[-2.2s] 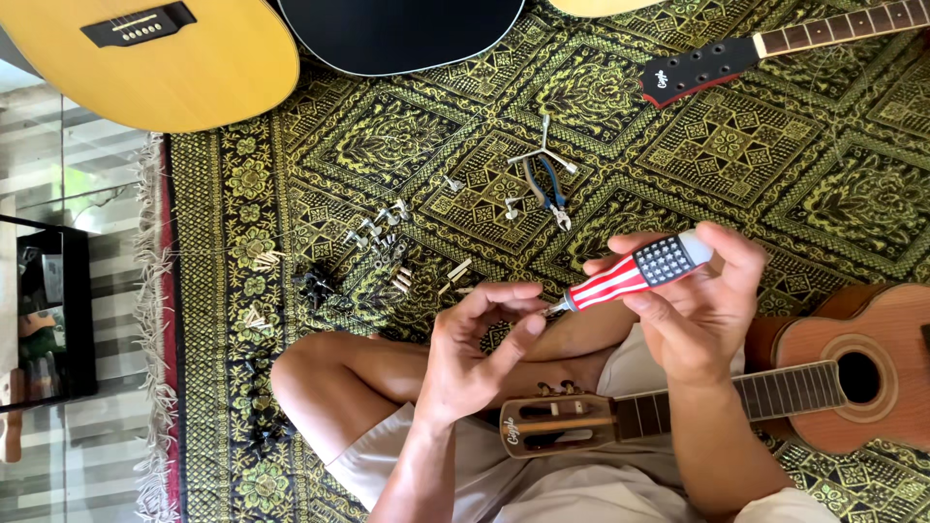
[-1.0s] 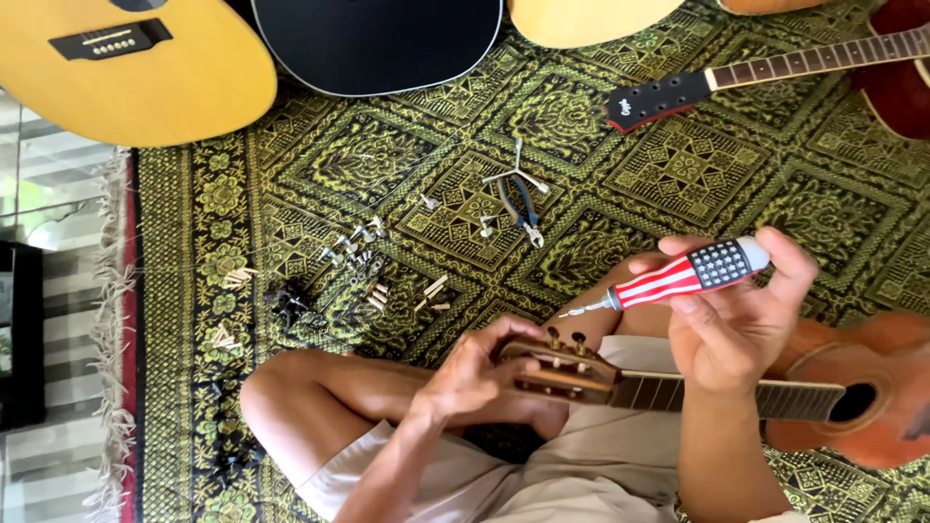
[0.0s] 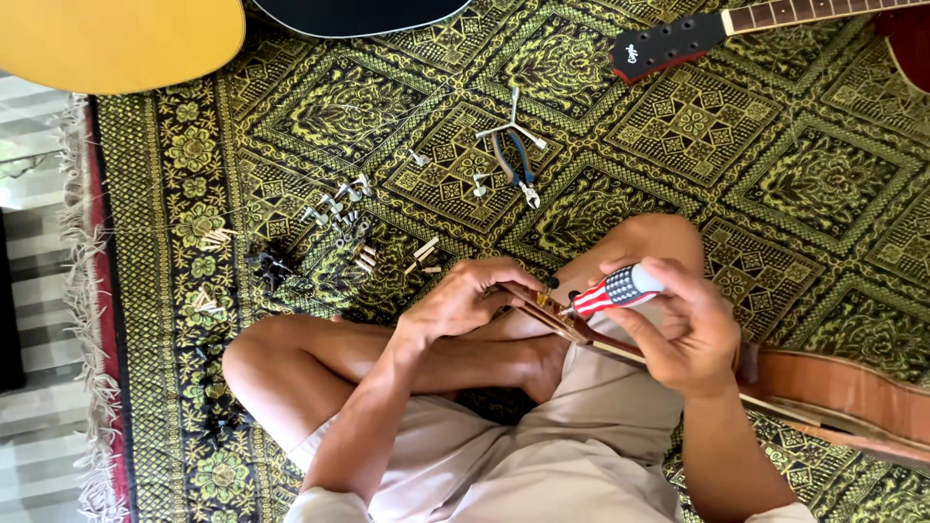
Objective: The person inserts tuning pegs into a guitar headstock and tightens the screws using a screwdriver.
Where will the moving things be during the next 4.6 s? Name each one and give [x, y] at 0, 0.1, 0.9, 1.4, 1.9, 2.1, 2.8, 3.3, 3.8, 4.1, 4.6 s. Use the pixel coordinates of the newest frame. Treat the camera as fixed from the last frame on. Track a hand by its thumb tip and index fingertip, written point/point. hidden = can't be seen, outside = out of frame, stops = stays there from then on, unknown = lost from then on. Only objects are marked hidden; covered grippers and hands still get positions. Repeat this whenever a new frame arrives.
American flag pattern screwdriver: [613, 291] [612, 291] [601, 291] [601, 293] [593, 298] [594, 300] [598, 305] [596, 306] [597, 307] [597, 309] [590, 315]
left hand: [522, 301]/[545, 288] [523, 298]/[548, 288] [523, 297]/[550, 289] [523, 297]/[550, 288] [523, 295]/[551, 286] [523, 296]/[550, 287] [523, 297]/[550, 288] [522, 295]/[549, 286] [556, 324]/[541, 290] stops
right hand: [611, 314]/[652, 261] [605, 313]/[643, 258] [597, 307]/[626, 259] [596, 312]/[624, 266] [602, 312]/[608, 277] [602, 317]/[620, 280] [602, 322]/[627, 288] [602, 322]/[625, 289] [603, 322]/[627, 288] [601, 327]/[626, 293] [597, 332]/[615, 301]

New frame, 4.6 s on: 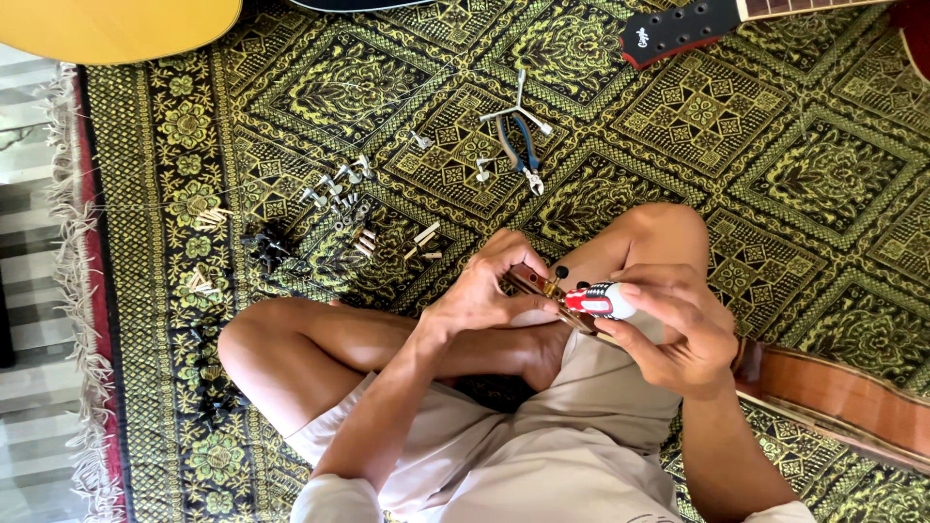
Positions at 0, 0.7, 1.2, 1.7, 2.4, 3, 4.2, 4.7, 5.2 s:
American flag pattern screwdriver: [597, 301] [606, 289] [604, 291] [603, 291] [609, 294] [608, 296] [604, 281] [612, 297] [608, 305]
left hand: [557, 313]/[545, 279] [549, 288]/[552, 266] [547, 284]/[556, 266] [547, 284]/[557, 268] [546, 283]/[556, 268] [546, 281]/[557, 266] [544, 282]/[555, 267] [541, 278]/[556, 272] [556, 311]/[556, 271]
right hand: [603, 318]/[623, 287] [611, 304]/[639, 266] [607, 305]/[636, 270] [604, 309]/[627, 277] [623, 305]/[636, 278] [625, 311]/[634, 288] [618, 292]/[637, 251] [610, 310]/[639, 273] [607, 320]/[628, 291]

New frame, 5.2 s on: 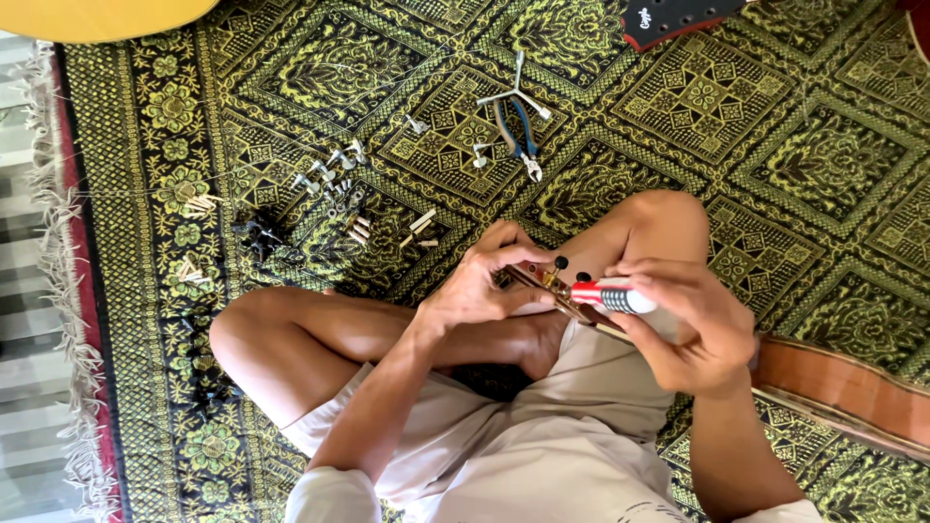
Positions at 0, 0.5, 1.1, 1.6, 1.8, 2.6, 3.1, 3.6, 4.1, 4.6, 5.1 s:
right hand: [608, 311]/[630, 282] [617, 304]/[643, 266] [621, 308]/[643, 274] [614, 307]/[629, 280] [622, 302]/[621, 285] [616, 311]/[642, 288] [610, 298]/[633, 280] [611, 316]/[637, 290] [605, 316]/[627, 293] [610, 313]/[631, 292] [608, 302]/[637, 280]

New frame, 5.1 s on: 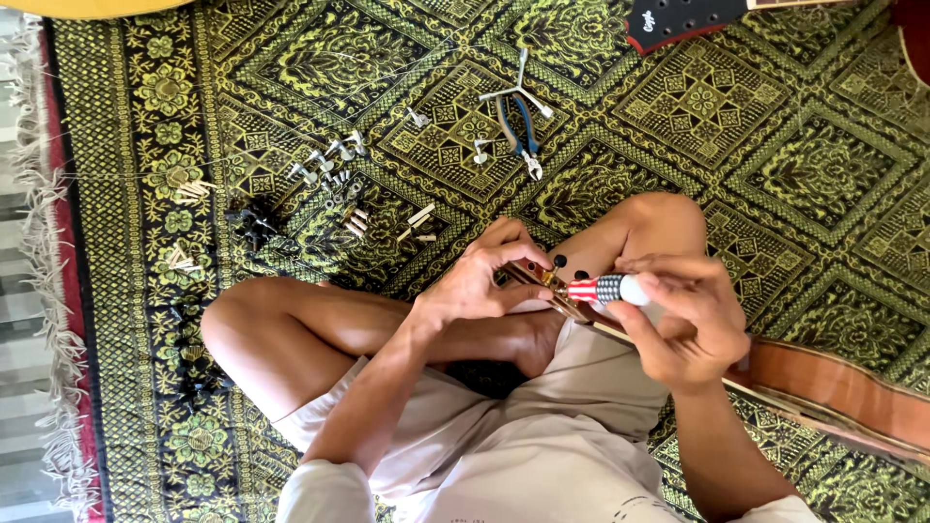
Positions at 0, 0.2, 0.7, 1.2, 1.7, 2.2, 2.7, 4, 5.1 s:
American flag pattern screwdriver: [604, 289] [600, 292] [607, 292] [611, 290] [609, 294] [600, 292] [590, 245] [562, 201] [565, 205]
small brown wooden guitar (ukulele): [748, 372] [748, 371] [750, 373] [751, 372] [750, 372] [748, 375] [742, 365] [734, 337] [737, 337]
left hand: [552, 298]/[550, 268] [553, 297]/[551, 268] [553, 297]/[552, 268] [553, 295]/[552, 264] [556, 298]/[551, 262] [553, 298]/[549, 266] [540, 286]/[539, 263] [534, 263]/[540, 255] [534, 269]/[543, 259]
right hand: [611, 298]/[642, 277] [610, 309]/[629, 284] [614, 303]/[647, 287] [622, 300]/[657, 282] [622, 316]/[647, 294] [608, 312]/[625, 283] [603, 251]/[613, 209] [578, 186]/[570, 147] [572, 183]/[576, 157]

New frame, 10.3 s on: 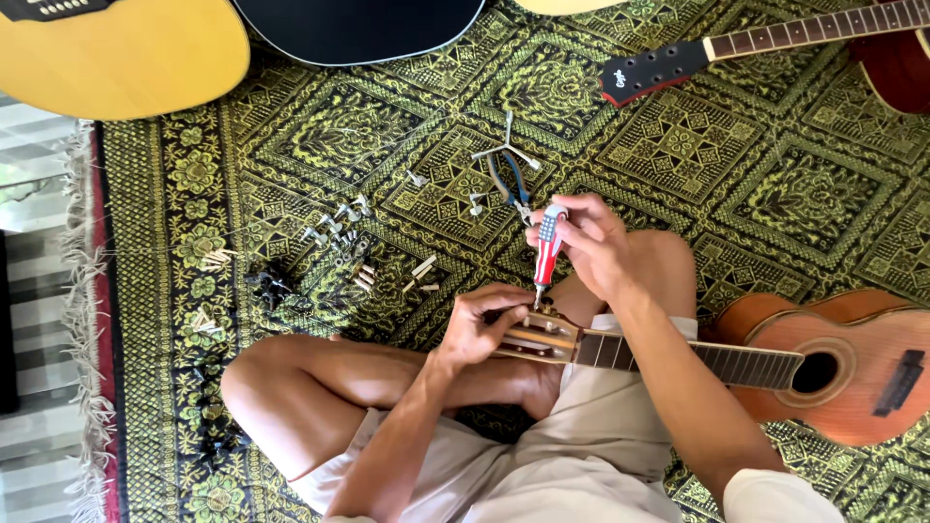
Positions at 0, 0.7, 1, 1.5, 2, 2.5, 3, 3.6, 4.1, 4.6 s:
American flag pattern screwdriver: [548, 248] [549, 248] [549, 246] [561, 249] [553, 256] [551, 263] [551, 264] [550, 266] [644, 262] [604, 313]
small brown wooden guitar (ukulele): [734, 365] [732, 362] [732, 362] [731, 362] [728, 362] [728, 365] [728, 366] [729, 367] [731, 387] [715, 409]
left hand: [526, 308]/[535, 299] [527, 307]/[535, 298] [528, 306]/[536, 297] [526, 305]/[536, 297] [537, 319]/[517, 303] [531, 318]/[517, 308] [530, 317]/[518, 308] [530, 316]/[519, 309] [501, 301]/[521, 302] [480, 317]/[511, 332]
right hand: [555, 231]/[552, 199] [556, 232]/[557, 197] [562, 226]/[557, 195] [570, 205]/[562, 205] [549, 187]/[559, 228] [538, 201]/[556, 236] [540, 200]/[554, 233] [540, 197]/[544, 230] [624, 207]/[628, 240] [584, 284]/[586, 305]

